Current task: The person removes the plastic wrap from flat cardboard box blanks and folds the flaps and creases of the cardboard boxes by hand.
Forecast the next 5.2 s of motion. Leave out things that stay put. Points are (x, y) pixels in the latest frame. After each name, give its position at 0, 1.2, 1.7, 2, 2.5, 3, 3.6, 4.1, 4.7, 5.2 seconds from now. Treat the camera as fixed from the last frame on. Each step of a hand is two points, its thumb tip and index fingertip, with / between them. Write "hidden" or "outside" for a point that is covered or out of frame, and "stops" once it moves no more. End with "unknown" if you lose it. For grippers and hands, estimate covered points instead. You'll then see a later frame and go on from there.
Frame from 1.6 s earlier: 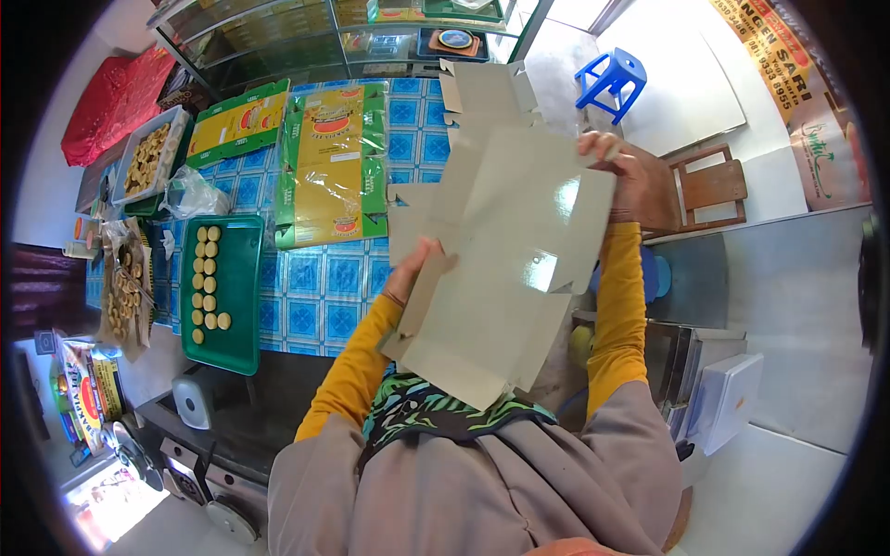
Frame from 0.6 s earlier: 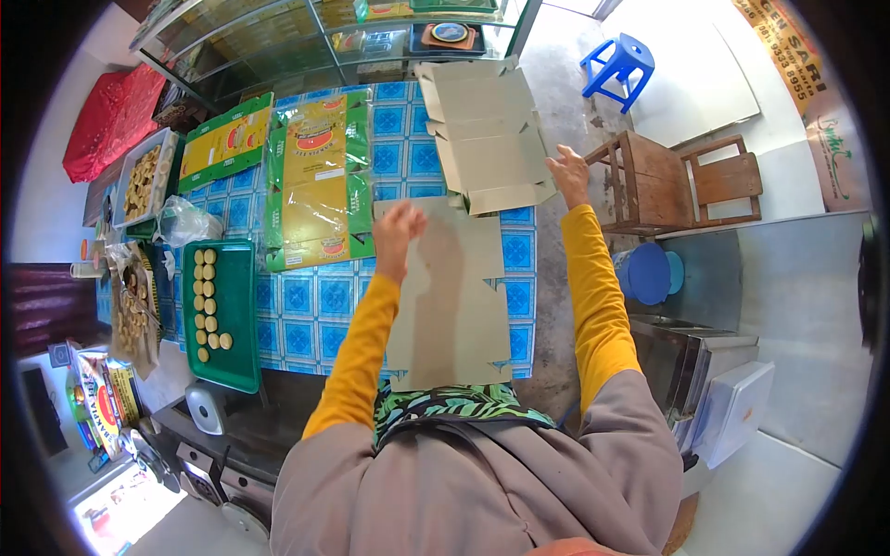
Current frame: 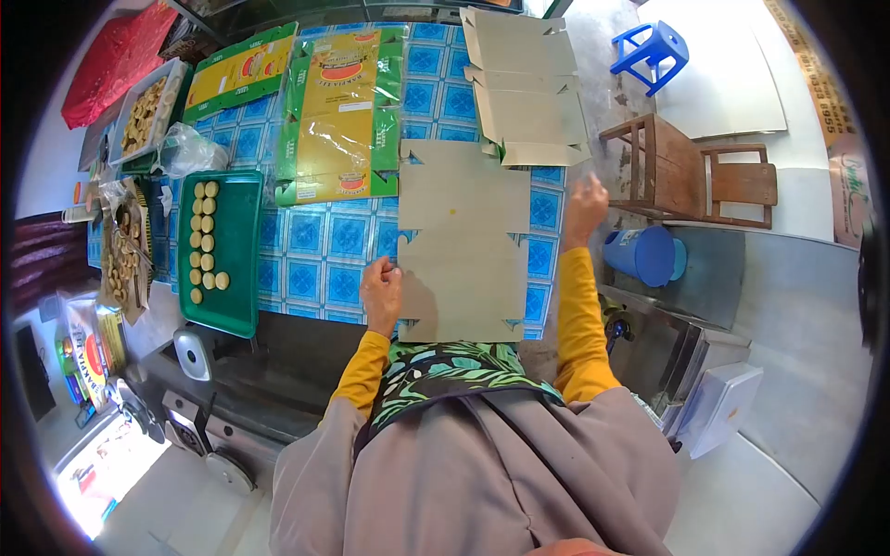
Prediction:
flat cardboard box blank: (526, 90) (526, 95) (511, 138) stops
flat cardboard box blank: (462, 242) (464, 242) (462, 243) (461, 246) (458, 255) (457, 249) (462, 237) (463, 251) (462, 258) (455, 263)
left hand: (396, 271)/(387, 258) (399, 265)/(393, 254) (399, 266)/(396, 252) (396, 268)/(394, 252) (390, 277)/(393, 272) (370, 286)/(369, 278) (439, 343)/(440, 305) (414, 310)/(419, 296) (401, 281)/(414, 276) (410, 302)/(378, 258)
right hand: (577, 180)/(589, 175) (569, 160)/(579, 160) (515, 267)/(527, 256) (516, 270)/(526, 266) (517, 275)/(531, 261) (447, 331)/(445, 322) (448, 292)/(445, 267) (457, 324)/(454, 310) (470, 248)/(479, 234) (433, 282)/(425, 257)

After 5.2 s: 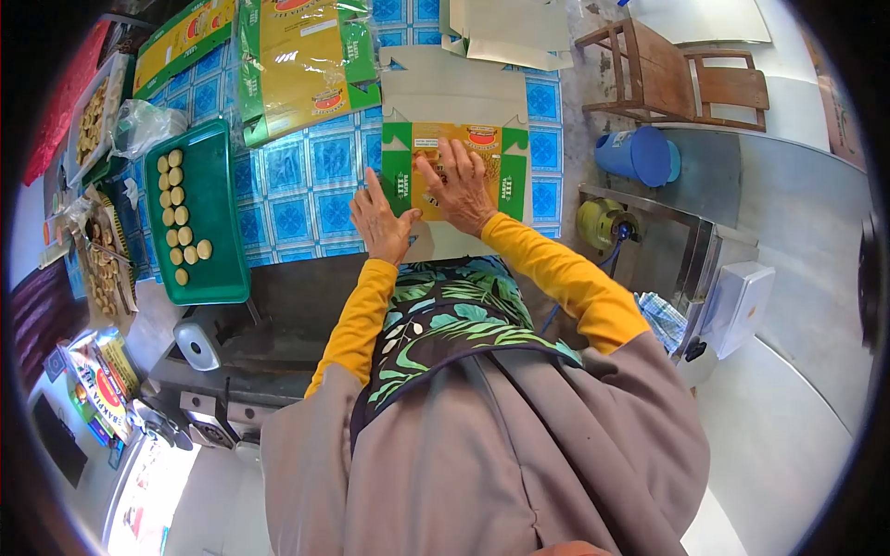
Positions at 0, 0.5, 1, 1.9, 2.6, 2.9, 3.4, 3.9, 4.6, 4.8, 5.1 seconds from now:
flat cardboard box blank: (455, 167) (454, 165) (459, 188) (458, 200) (461, 196) (454, 227) (471, 200) (471, 192) (470, 184) (481, 202) (477, 174)
left hand: (413, 215)/(370, 172) (408, 215)/(367, 170) (391, 229)/(387, 225) (424, 178)/(423, 143) (453, 141)/(447, 113) (452, 169)/(445, 164) (459, 136)/(463, 112) (471, 209)/(465, 166) (508, 187)/(503, 156) (507, 193)/(506, 153) (438, 119)/(452, 99)
right hand: (436, 189)/(423, 160) (457, 175)/(448, 150) (523, 95)/(523, 73) (477, 147)/(474, 107) (493, 149)/(496, 116) (481, 191)/(478, 172) (504, 145)/(504, 114) (492, 226)/(482, 195) (491, 220)/(488, 195) (530, 162)/(531, 148) (531, 111)/(566, 81)

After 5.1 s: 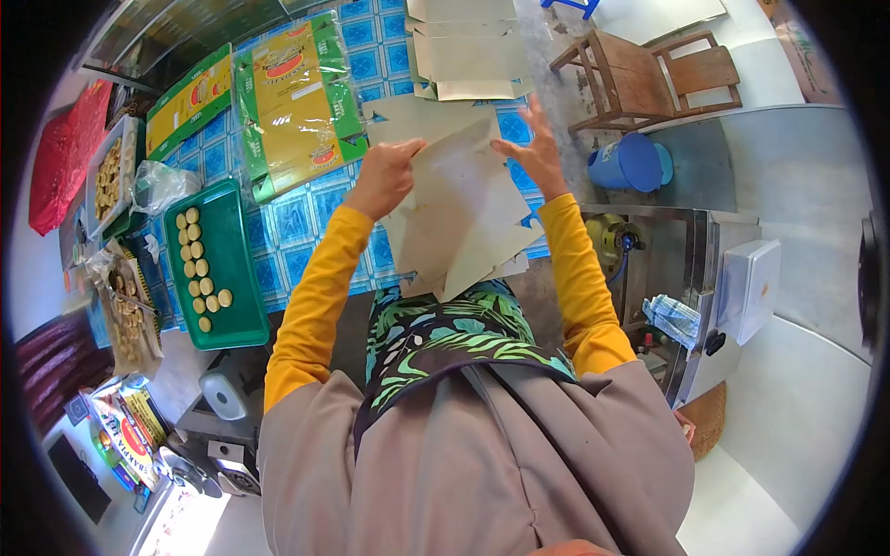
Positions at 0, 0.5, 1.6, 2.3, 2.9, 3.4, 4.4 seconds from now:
flat cardboard box blank: (456, 203) (471, 188) (473, 206) (478, 218) (479, 217) (474, 220) (453, 224)
left hand: (414, 160)/(424, 140) (400, 213)/(393, 196) (409, 219)/(400, 203) (412, 221)/(404, 204) (399, 203)/(399, 194) (386, 201)/(402, 200) (452, 223)/(460, 201)
right hand: (499, 139)/(525, 104) (491, 135)/(485, 114) (477, 184)/(472, 169) (437, 201)/(429, 179) (418, 174)/(415, 161) (389, 211)/(381, 196) (510, 174)/(491, 148)

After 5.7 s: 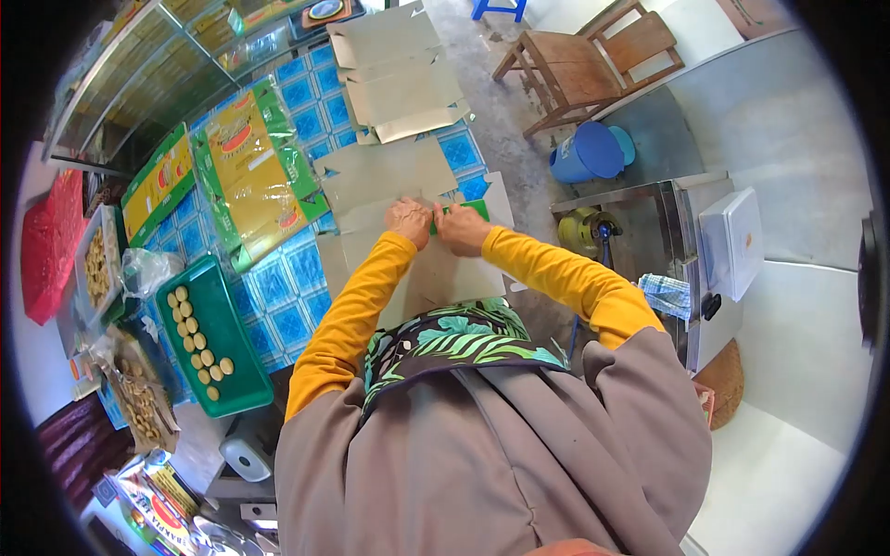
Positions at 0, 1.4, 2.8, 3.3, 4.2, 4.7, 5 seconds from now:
flat cardboard box blank: (417, 257) (387, 271) (403, 170) (422, 213) (433, 218) (425, 228) (428, 231)
left hand: (416, 224)/(416, 216) (417, 249)/(404, 221) (314, 125)/(324, 116) (417, 252)/(417, 245) (411, 248)/(409, 189) (400, 271)/(369, 229) (400, 270)/(348, 228)
right hand: (455, 222)/(441, 197) (454, 216)/(444, 202) (470, 165)/(473, 160) (415, 169)/(395, 149) (426, 212)/(417, 193) (386, 204)/(362, 189) (398, 223)/(376, 208)

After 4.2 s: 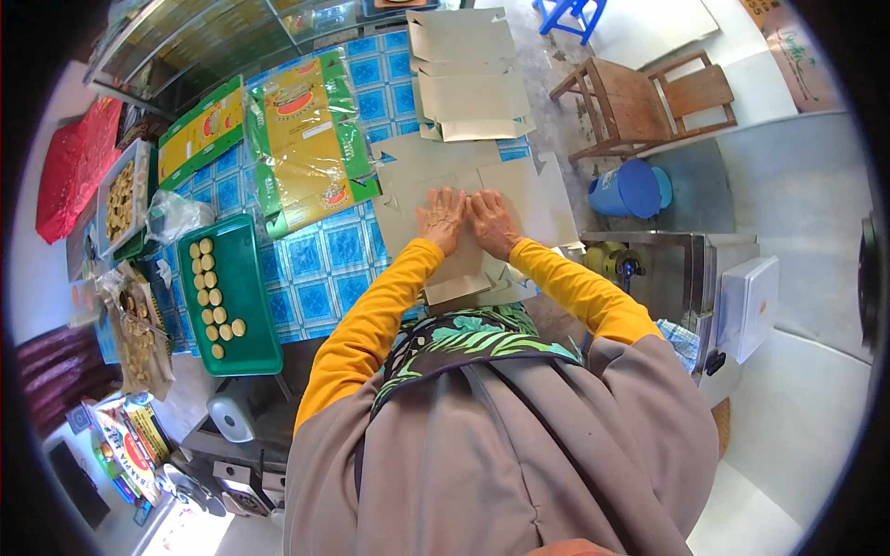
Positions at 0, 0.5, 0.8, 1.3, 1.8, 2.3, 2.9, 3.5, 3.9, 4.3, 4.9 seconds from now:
flat cardboard box blank: (480, 227) (471, 235) (472, 238) (472, 242) (471, 239) (470, 240) (469, 250) (439, 254) (433, 256) stops
left hand: (452, 250)/(462, 193) (437, 271)/(415, 224) (437, 269)/(395, 218) (433, 270)/(409, 214) (395, 249)/(379, 241) (387, 223)/(382, 220) (382, 225)/(381, 220) (347, 220)/(338, 220) (438, 240)/(436, 210) (433, 239)/(432, 195) (436, 244)/(441, 224)
right hand: (475, 219)/(470, 199) (437, 203)/(416, 183) (444, 224)/(425, 204) (450, 247)/(428, 208) (388, 203)/(377, 190) (398, 219)/(396, 208) (405, 247)/(393, 233) (483, 190)/(470, 171) (486, 196)/(468, 172) (484, 205)/(475, 197) (485, 227)/(478, 209)

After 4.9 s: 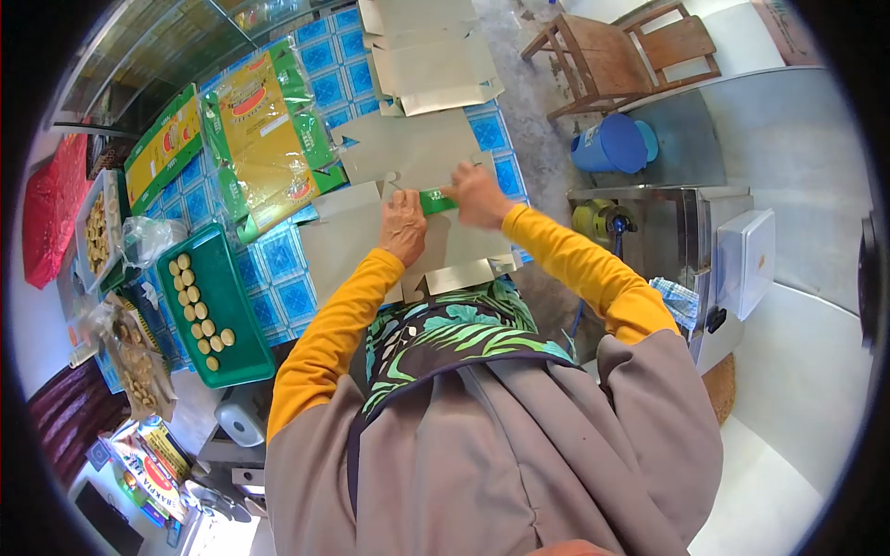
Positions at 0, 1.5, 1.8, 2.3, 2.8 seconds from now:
flat cardboard box blank: (406, 239) (398, 247) (388, 243) (412, 250) (453, 0)
left hand: (411, 225)/(414, 203) (409, 295)/(400, 292) (379, 329)/(382, 335) (369, 316)/(379, 313) (350, 308)/(361, 304)
right hand: (460, 200)/(451, 183) (482, 192)/(485, 185) (468, 220)/(465, 212) (504, 227)/(492, 204) (485, 64)/(487, 54)

